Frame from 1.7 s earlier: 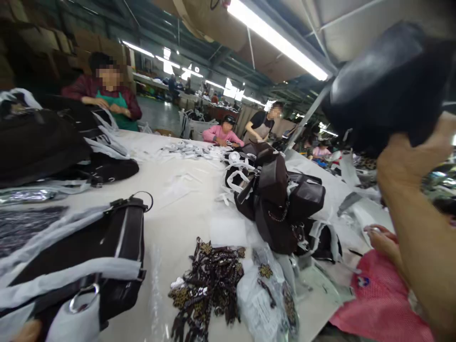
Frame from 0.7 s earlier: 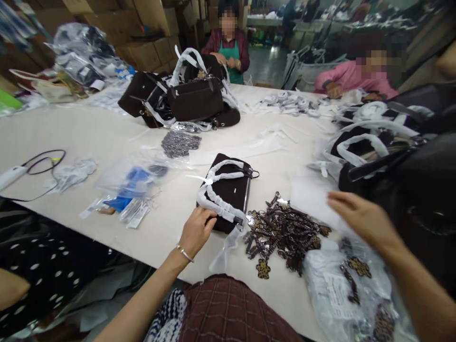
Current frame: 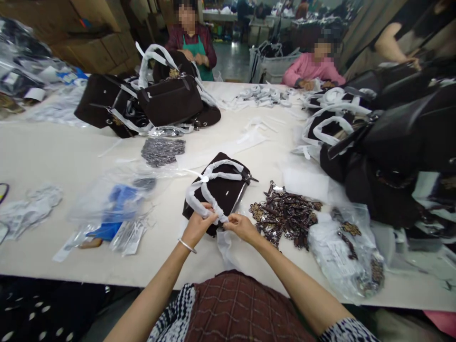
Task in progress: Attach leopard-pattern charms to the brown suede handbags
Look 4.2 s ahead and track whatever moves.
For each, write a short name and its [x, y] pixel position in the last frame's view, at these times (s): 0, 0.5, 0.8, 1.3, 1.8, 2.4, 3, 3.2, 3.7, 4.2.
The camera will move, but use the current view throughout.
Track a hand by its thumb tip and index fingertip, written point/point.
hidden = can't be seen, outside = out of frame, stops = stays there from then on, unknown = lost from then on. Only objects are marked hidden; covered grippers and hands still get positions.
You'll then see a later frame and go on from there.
dark brown handbag with white-wrapped handles: [217, 193] [223, 186] [230, 197] [214, 205] [214, 203] [213, 203] [208, 205] [210, 201] stops
charm with metal ring and white sleeve: [225, 243] [225, 243] [225, 243] [225, 243] [225, 243] [225, 250] [213, 238] [213, 240] [216, 251] [218, 247]
right hand: [222, 227]/[225, 225] [243, 210]/[243, 213] [271, 197]/[263, 195] [247, 223]/[249, 224] [232, 242]/[239, 232] [223, 227]/[227, 213] [223, 221]/[222, 215] [206, 237]/[210, 244] [206, 230]/[210, 238] [207, 231]/[212, 237]

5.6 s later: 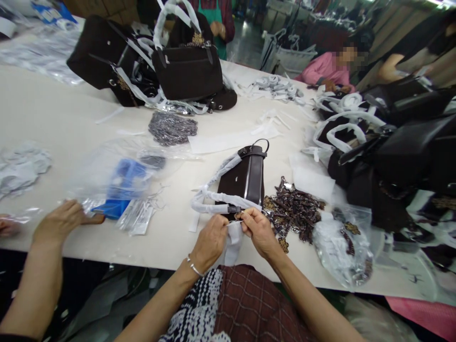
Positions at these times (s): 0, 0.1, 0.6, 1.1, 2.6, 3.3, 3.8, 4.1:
left hand: [224, 226]/[229, 230] [228, 233]/[231, 236] [233, 237]/[229, 229] [240, 244]/[233, 230] [234, 243]/[236, 237] [229, 228]/[225, 238] [234, 237]/[234, 227] [236, 234]/[235, 231]
right hand: [245, 213]/[243, 217] [244, 212]/[241, 216] [234, 227]/[234, 216] [245, 224]/[243, 221] [250, 242]/[243, 247] [236, 225]/[237, 229] [240, 223]/[242, 226] [240, 222]/[240, 225]

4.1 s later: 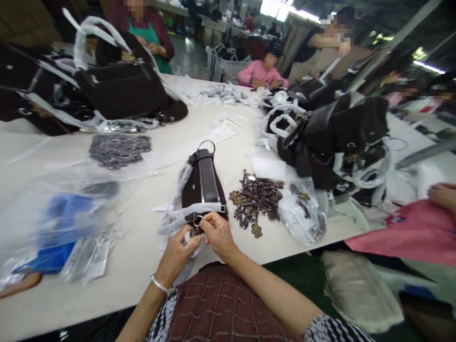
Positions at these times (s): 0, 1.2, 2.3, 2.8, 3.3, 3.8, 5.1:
dark brown handbag with white-wrapped handles: [203, 190] [209, 178] [202, 178] [201, 177] [196, 178] [193, 180] [191, 178]
charm with metal ring and white sleeve: [195, 234] [187, 211] [192, 213] [191, 215] [189, 217] [188, 237] [184, 218]
left hand: [200, 235]/[200, 233] [195, 209]/[189, 211] [198, 206]/[198, 212] [196, 209]/[198, 215] [194, 209]/[194, 211] [188, 202]/[195, 209] [188, 220]/[187, 214]
right hand: [201, 222]/[203, 225] [240, 216]/[240, 217] [223, 168]/[226, 168] [233, 166]/[232, 161] [264, 140]/[271, 135] [211, 229]/[211, 226] [199, 212]/[197, 214]

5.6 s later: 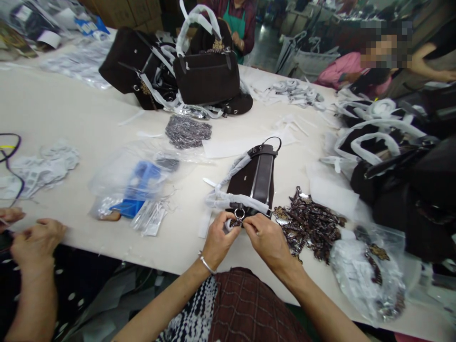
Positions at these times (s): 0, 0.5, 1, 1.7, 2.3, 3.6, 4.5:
left hand: [238, 227]/[237, 220] [237, 227]/[236, 221] [238, 228]/[237, 221] [234, 234]/[233, 228] [236, 233]/[234, 231] [231, 225]/[232, 221] [235, 224]/[236, 223]
right hand: [247, 222]/[244, 225] [246, 221]/[241, 225] [242, 224]/[235, 218] [242, 228]/[238, 230] [241, 228]/[238, 230] [240, 227]/[239, 233] [240, 224]/[237, 227]

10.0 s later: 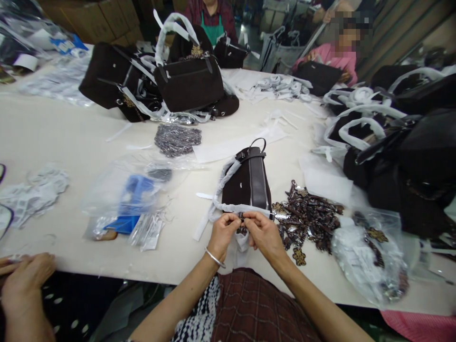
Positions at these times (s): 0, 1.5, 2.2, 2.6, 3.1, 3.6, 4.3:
left hand: [241, 221]/[239, 223] [239, 219]/[242, 220] [240, 219]/[240, 221] [243, 218]/[244, 217] [245, 216]/[250, 221] [249, 216]/[250, 221] [248, 218]/[248, 224]
right hand: [246, 220]/[244, 217] [242, 218]/[247, 214] [243, 218]/[247, 217] [249, 218]/[250, 223] [263, 238]/[262, 239] [270, 221]/[264, 218] [252, 220]/[252, 218]

